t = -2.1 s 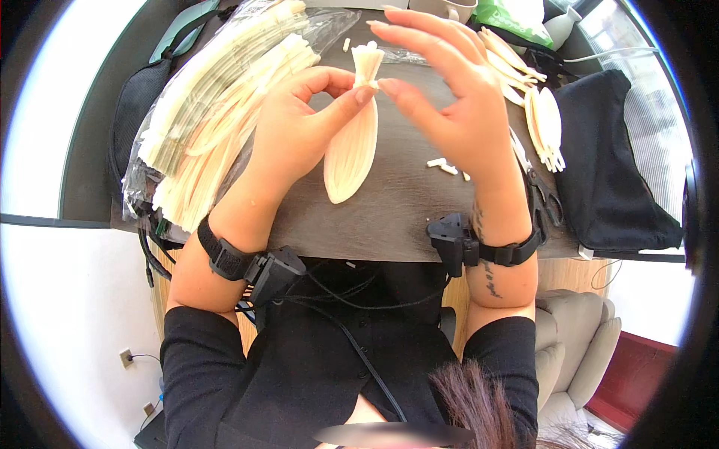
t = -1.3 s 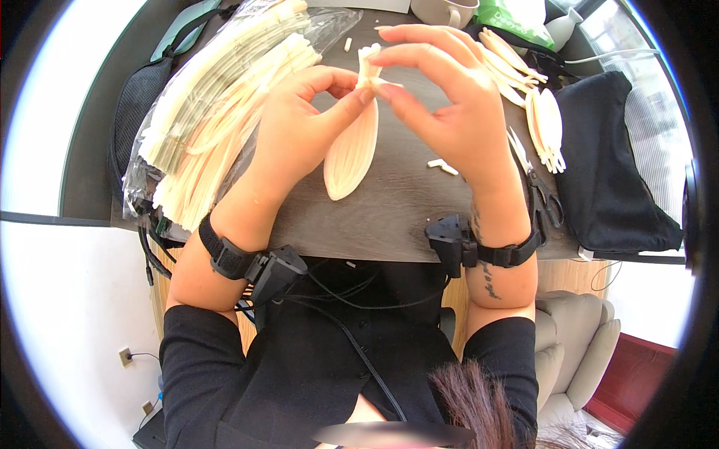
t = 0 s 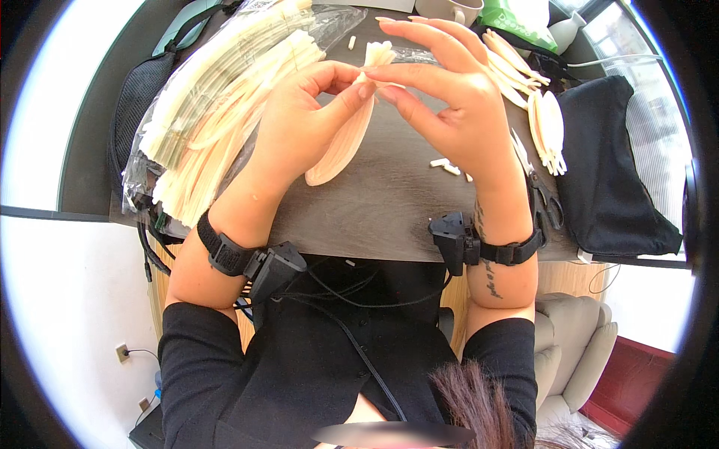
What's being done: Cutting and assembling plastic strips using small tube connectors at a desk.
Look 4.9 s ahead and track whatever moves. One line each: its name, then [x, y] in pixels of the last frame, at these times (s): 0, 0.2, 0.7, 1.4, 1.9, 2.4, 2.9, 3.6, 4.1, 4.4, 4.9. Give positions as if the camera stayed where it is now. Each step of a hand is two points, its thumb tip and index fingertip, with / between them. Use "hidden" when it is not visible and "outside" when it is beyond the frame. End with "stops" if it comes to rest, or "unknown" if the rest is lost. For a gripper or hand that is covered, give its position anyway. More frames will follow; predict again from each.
cream pipe cleaner petal: [349, 126] [349, 126] [350, 130] [350, 129] [346, 131] [349, 126] [349, 127] [351, 123] [358, 124] [354, 131] [367, 133]
right hand: [395, 90]/[386, 74] [396, 91]/[386, 72] [396, 93]/[383, 77] [395, 98]/[377, 82] [397, 111]/[363, 78] [411, 93]/[386, 57] [405, 98]/[382, 74] [401, 83]/[403, 60] [403, 77]/[415, 71] [398, 84]/[409, 75] [406, 78]/[416, 70]

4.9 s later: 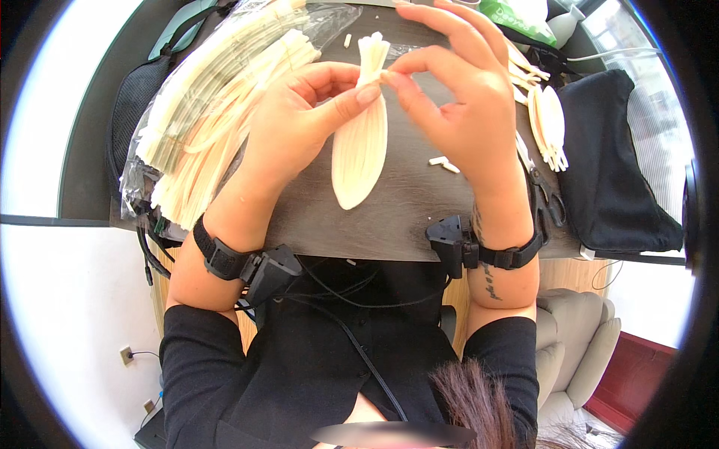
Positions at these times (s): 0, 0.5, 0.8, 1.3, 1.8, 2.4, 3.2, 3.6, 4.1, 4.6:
cream pipe cleaner petal: [362, 132] [349, 126] [347, 120] [337, 114] [345, 113] [341, 116] [337, 120] [344, 116] [342, 126] [350, 141]
left hand: [367, 87]/[368, 81] [360, 81]/[365, 78] [356, 78]/[359, 75] [337, 66]/[344, 59] [347, 67]/[353, 60] [344, 67]/[353, 59] [349, 73]/[355, 76] [358, 69]/[363, 71] [359, 81]/[366, 84] [375, 100]/[377, 103]
right hand: [400, 75]/[410, 67] [393, 79]/[386, 60] [393, 87]/[377, 61] [385, 90]/[359, 60] [382, 88]/[367, 44] [369, 92]/[352, 51] [384, 84]/[400, 84] [386, 71]/[405, 56] [541, 190]/[556, 188] [541, 216]/[557, 196]

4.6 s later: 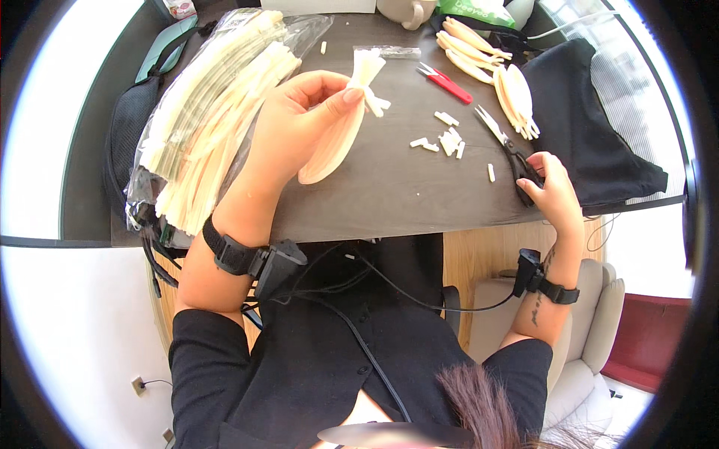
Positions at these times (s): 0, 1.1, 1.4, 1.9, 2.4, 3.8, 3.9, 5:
black-handled scissors: [510, 149] [513, 152] [518, 151] [450, 106] [431, 112] [428, 113] [428, 113] [422, 114]
left hand: [357, 92]/[357, 96] [354, 89]/[355, 90] [354, 88]/[352, 89] [363, 100]/[359, 99] [360, 105]/[358, 98] [354, 99]/[351, 95] [354, 99]/[351, 95] [352, 95]/[345, 88]
right hand: [523, 183]/[535, 162] [538, 189]/[544, 175] [541, 190]/[550, 178] [476, 154]/[498, 114] [456, 154]/[480, 113] [461, 151]/[485, 135] [461, 151]/[486, 135] [440, 156]/[476, 141]

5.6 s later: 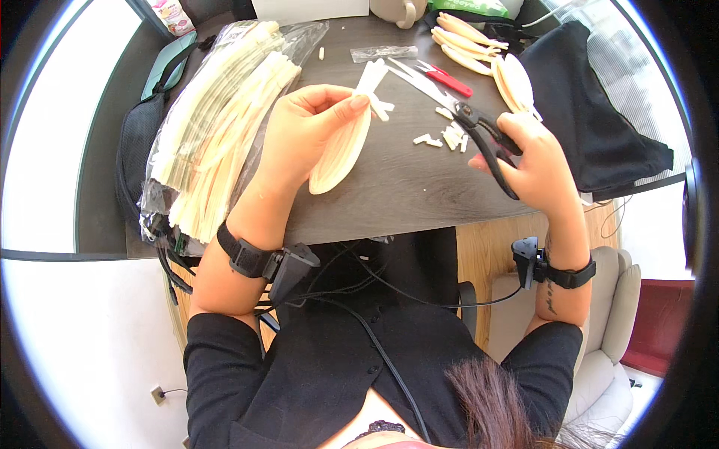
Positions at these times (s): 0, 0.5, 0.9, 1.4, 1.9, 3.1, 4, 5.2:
black-handled scissors: [464, 113] [457, 111] [443, 120] [439, 123] [442, 123] [455, 110] [440, 120] [437, 127]
right hand: [474, 158]/[510, 146] [465, 157]/[497, 134] [456, 164]/[485, 139] [459, 169]/[490, 145] [463, 162]/[497, 147] [463, 158]/[490, 128] [462, 162]/[488, 133] [456, 169]/[479, 148]

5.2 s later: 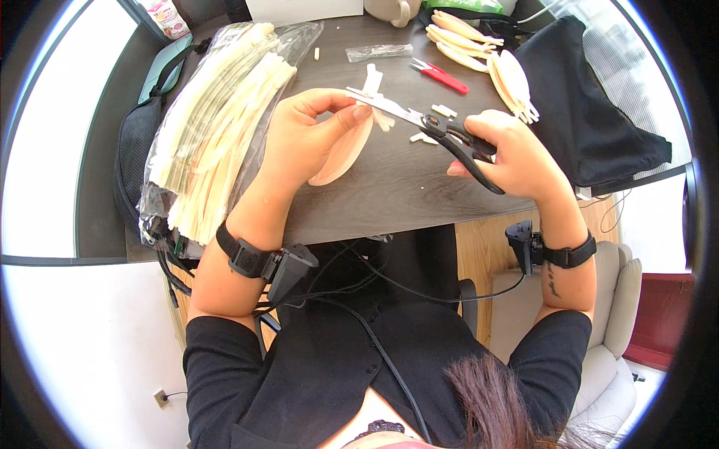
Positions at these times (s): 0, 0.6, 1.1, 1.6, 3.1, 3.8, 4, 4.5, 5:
cream pipe cleaner petal: [348, 137] [353, 132] [353, 136] [352, 139] [354, 150] [353, 152] [356, 158] [348, 148] [354, 152]
black-handled scissors: [433, 125] [451, 125] [431, 133] [431, 130] [502, 123] stops
left hand: [366, 112]/[363, 106] [363, 112]/[363, 105] [364, 118]/[360, 110] [363, 117]/[359, 110] [376, 125]/[374, 117] [376, 125]/[376, 119] [380, 134]/[376, 126] [368, 114]/[369, 110] [379, 122]/[377, 114]
right hand: [453, 166]/[475, 145] [465, 175]/[479, 148] [451, 184]/[471, 164] [453, 179]/[473, 169] [516, 161]/[530, 130] [405, 138]/[407, 113] [400, 119]/[408, 107] [387, 138]/[405, 118] [403, 108]/[410, 101]

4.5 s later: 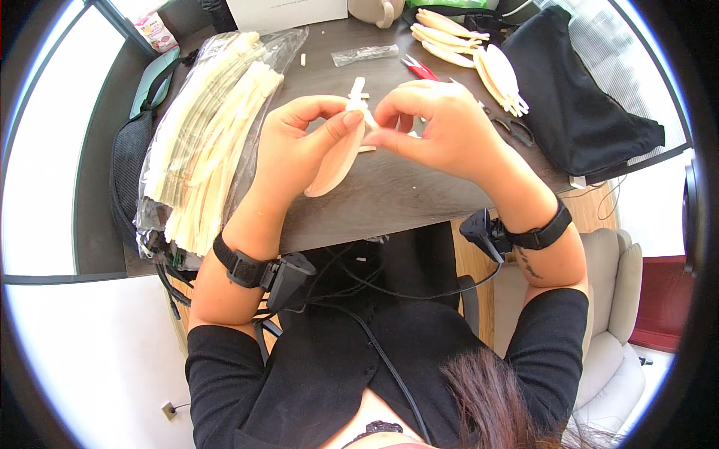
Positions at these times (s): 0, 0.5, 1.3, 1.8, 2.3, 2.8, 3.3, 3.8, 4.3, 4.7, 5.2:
cream pipe cleaner petal: [338, 152] [344, 156] [340, 159] [343, 159] [367, 102] [354, 110] [351, 118] [346, 115] [357, 149] [351, 139] [352, 153]
left hand: [356, 117]/[357, 112] [367, 124]/[365, 116] [365, 123]/[364, 123] [368, 126]/[366, 124] [352, 112]/[346, 101] [326, 86]/[326, 79] [321, 90]/[322, 94] [307, 79]/[315, 79] [345, 103]/[342, 96] [360, 118]/[359, 114] [370, 134]/[366, 137]
right hand: [375, 140]/[393, 118] [390, 109]/[397, 101] [378, 104]/[387, 97] [385, 108]/[382, 93] [420, 81]/[419, 77] [372, 125]/[378, 115] [367, 126]/[375, 126] [358, 128]/[366, 132] [362, 98]/[367, 96] [368, 90]/[373, 84] [380, 104]/[379, 94]

